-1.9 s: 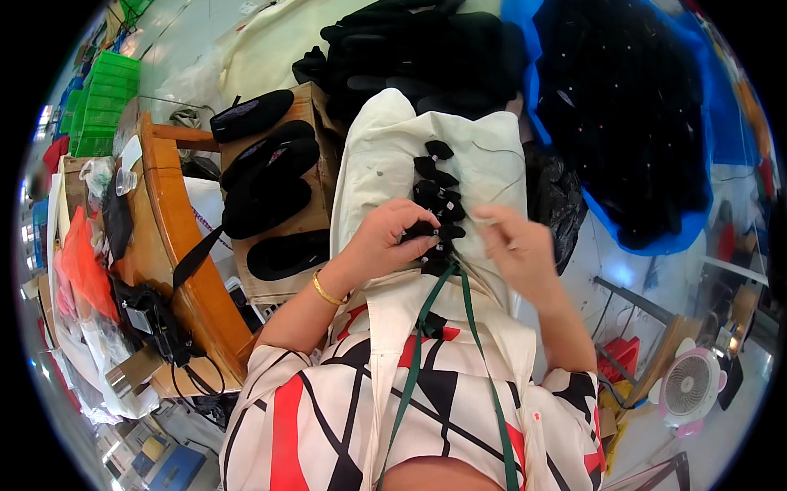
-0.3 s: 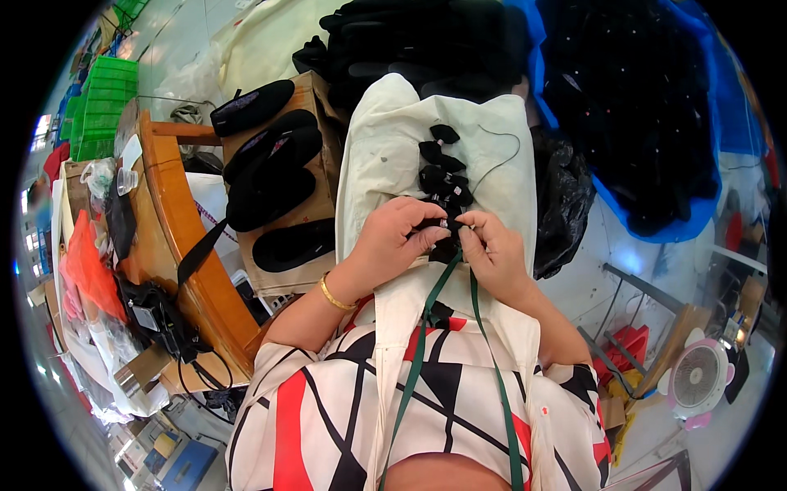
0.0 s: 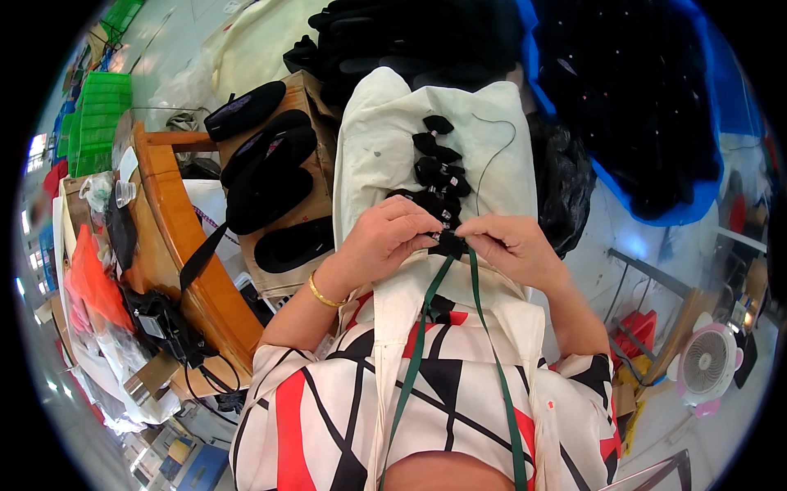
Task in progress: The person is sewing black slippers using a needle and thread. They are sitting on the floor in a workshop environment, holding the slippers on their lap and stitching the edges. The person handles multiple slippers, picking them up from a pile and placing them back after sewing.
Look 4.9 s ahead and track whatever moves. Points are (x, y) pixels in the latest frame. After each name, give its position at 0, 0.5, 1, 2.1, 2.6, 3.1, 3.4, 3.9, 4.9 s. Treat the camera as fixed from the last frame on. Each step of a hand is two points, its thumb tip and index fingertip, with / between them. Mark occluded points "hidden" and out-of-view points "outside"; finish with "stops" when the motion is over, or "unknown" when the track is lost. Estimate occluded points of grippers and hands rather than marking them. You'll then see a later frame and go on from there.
black slipper: (296, 243) (296, 243) (296, 243) (296, 243) (296, 243) (296, 243) (296, 243) (296, 243) (312, 205)
black bow with rhinestone: (445, 238) (447, 248) (451, 252) (461, 246) (462, 222) (459, 218) (436, 217) (445, 216) (445, 216)
sewing needle with black thread: (451, 232) (448, 242) (447, 245) (454, 236) (458, 222) (493, 241) (700, 203) (443, 216) (476, 190)
left hand: (433, 244)/(437, 226) (433, 249)/(440, 233) (439, 258)/(444, 243) (444, 252)/(448, 237) (455, 238)/(453, 228) (455, 232)/(453, 220) (422, 225)/(419, 218) (376, 206)/(380, 202) (324, 236)/(315, 230)
right hand: (472, 240)/(464, 230) (473, 248)/(460, 241) (463, 253)/(455, 246) (470, 246)/(459, 243) (464, 227)/(466, 217) (505, 224)/(505, 234) (695, 198)/(691, 212) (450, 220)/(449, 219) (480, 200)/(481, 199)

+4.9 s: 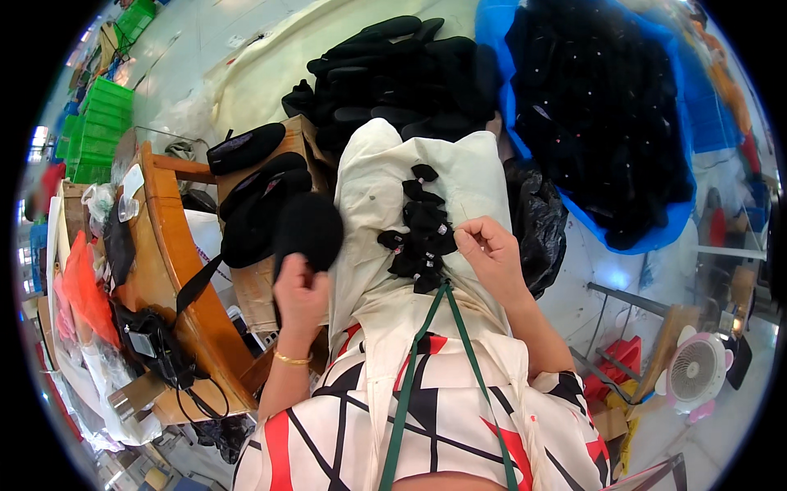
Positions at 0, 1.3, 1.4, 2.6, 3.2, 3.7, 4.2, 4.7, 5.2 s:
black slipper: (306, 243) (371, 239) (372, 239) (371, 239) (368, 236) (362, 245) (382, 184) (428, 218) (428, 218)
black bow with rhinestone: (428, 257) (428, 257) (428, 257) hidden hidden hidden hidden (405, 239) (407, 250)
sewing needle with black thread: (455, 230) (512, 247) (453, 245) (393, 241) (393, 246) (385, 228) (451, 212) (565, 215) (600, 223)
left hand: (317, 272)/(310, 266) (376, 235)/(375, 239) (385, 232)/(379, 237) (384, 239)/(377, 239) (380, 236)/(379, 238) (391, 244)/(391, 242) (409, 250)/(403, 238) (424, 246)/(416, 237) (413, 255)/(408, 241)
right hand: (458, 237)/(459, 237) (523, 234)/(519, 226) (461, 247)/(456, 244) (406, 250)/(400, 253) (404, 252)/(400, 246) (399, 230)/(401, 224) (462, 195)/(452, 205) (557, 214)/(554, 218) (593, 224)/(592, 224)

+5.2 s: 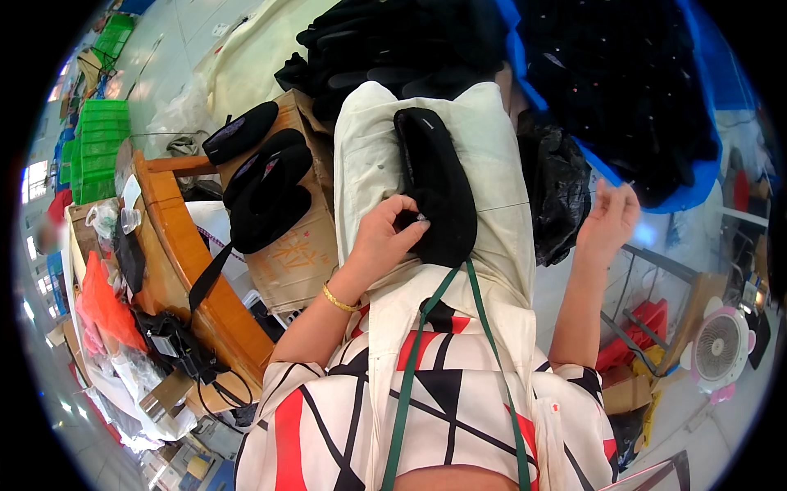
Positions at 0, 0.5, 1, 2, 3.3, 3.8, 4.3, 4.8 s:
black slipper: (437, 184) (428, 173) (428, 173) (428, 173) (428, 173) (428, 173) (428, 173) (421, 183)
black bow with rhinestone: (418, 218) (428, 222) (429, 223) (457, 230) (463, 232) (458, 219) (428, 227) (436, 236)
sewing needle with black thread: (628, 185) (436, 219) (436, 219) (460, 239) (466, 232) (470, 204) (441, 221) (459, 203)
left hand: (424, 225)/(417, 210) (419, 214)/(426, 214) (420, 214)/(428, 215) (448, 235)/(447, 229) (455, 242)/(457, 232) (446, 231)/(449, 223) (436, 235)/(436, 222) (432, 242)/(433, 226)
right hand: (620, 186)/(619, 185) (455, 233)/(450, 226) (455, 232)/(449, 223) (459, 240)/(452, 235) (465, 244)/(457, 221) (461, 207)/(463, 206) (444, 224)/(447, 221) (466, 191)/(461, 204)

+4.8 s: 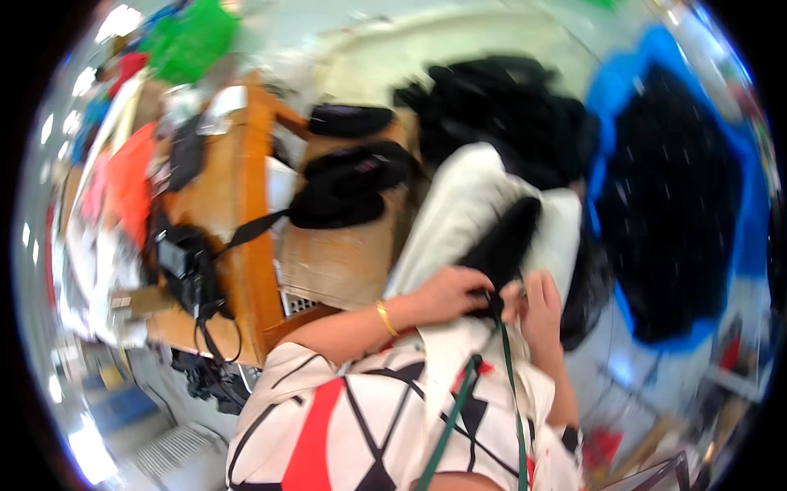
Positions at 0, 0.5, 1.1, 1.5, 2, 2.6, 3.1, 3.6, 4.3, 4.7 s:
black bow with rhinestone: (491, 300) (476, 305) (479, 301) stops
sewing needle with black thread: (521, 282) (658, 316) (488, 294) (485, 294) (484, 295) (480, 294) (473, 283) (478, 274) (608, 255) (490, 291)
left hand: (484, 303)/(490, 291) (449, 303)/(476, 297) (451, 301)/(474, 295) (453, 301)/(474, 297) (452, 301)/(471, 296) (455, 301)/(470, 296) (460, 302)/(475, 298) (463, 301)/(478, 294) stops
right hand: (532, 275)/(522, 283) (659, 321)/(652, 320) (499, 306)/(495, 300) (497, 306)/(494, 298) (494, 305)/(490, 298) (490, 301)/(490, 294) (483, 291)/(487, 286) (482, 275)/(484, 275) (627, 264)/(626, 258) (500, 301)/(498, 296)

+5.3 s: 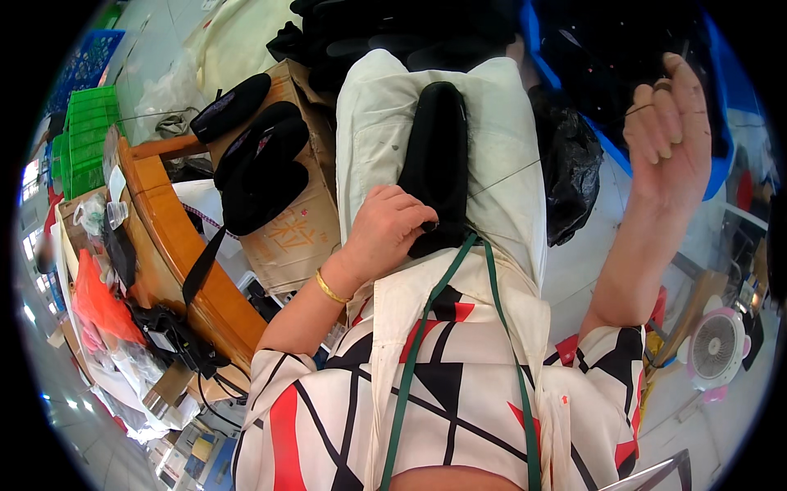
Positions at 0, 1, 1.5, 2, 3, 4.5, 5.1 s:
black slipper: (435, 166) (432, 163) (433, 159) (434, 158) (435, 159) (433, 168) (350, 144)
black bow with rhinestone: (435, 227) (435, 224) (435, 220) (436, 216) (428, 230) (441, 218) (315, 164)
sewing needle with black thread: (679, 55) (443, 224) (441, 220) (440, 211) (415, 204) (701, 75) (704, 135)
left hand: (419, 230)/(431, 219) (411, 234)/(422, 225) (416, 234)/(425, 227) (426, 228)/(424, 215) (418, 238)/(425, 227) (427, 242)/(391, 231) (287, 117)/(283, 96)
right hand: (681, 81)/(656, 55) (460, 232)/(453, 225) (454, 236)/(456, 231) (444, 222)/(451, 219) (421, 209)/(426, 204) (701, 74)/(696, 75) (711, 141)/(704, 147)

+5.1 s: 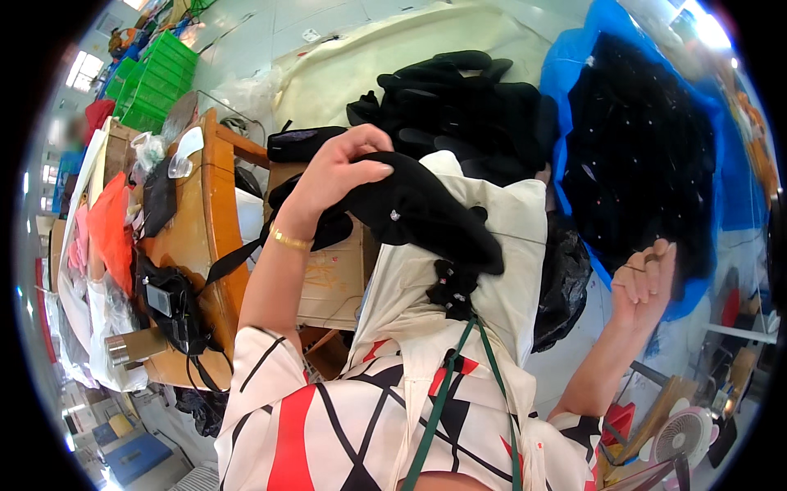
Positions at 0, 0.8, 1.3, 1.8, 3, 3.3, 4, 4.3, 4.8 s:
black slipper: (424, 211) (435, 249) (434, 248) (435, 249) (435, 248) (438, 249) (441, 246) (456, 246) (440, 244)
black bow with rhinestone: (395, 215) (426, 222) (431, 226) (430, 222) (428, 219) (433, 218) (440, 214) (457, 218) (428, 217)
sewing needle with black thread: (664, 242) (460, 212) (448, 205) (457, 235) (506, 222) (449, 212) (466, 251) (444, 264) (426, 268)
left hand: (390, 174)/(393, 158) (424, 232)/(414, 220) (427, 237)/(423, 225) (430, 214)/(422, 224) (425, 206)/(420, 223) (431, 206)/(424, 222) (447, 226)/(428, 206) (469, 249)/(430, 212) (434, 211)/(420, 213)
right hand: (671, 247)/(662, 249) (460, 234)/(466, 213) (440, 234)/(442, 221) (450, 249)/(466, 255) (509, 219)/(515, 223) (508, 195)/(482, 218) (509, 239)/(493, 265) (449, 283)/(450, 295) (431, 276)/(436, 285)

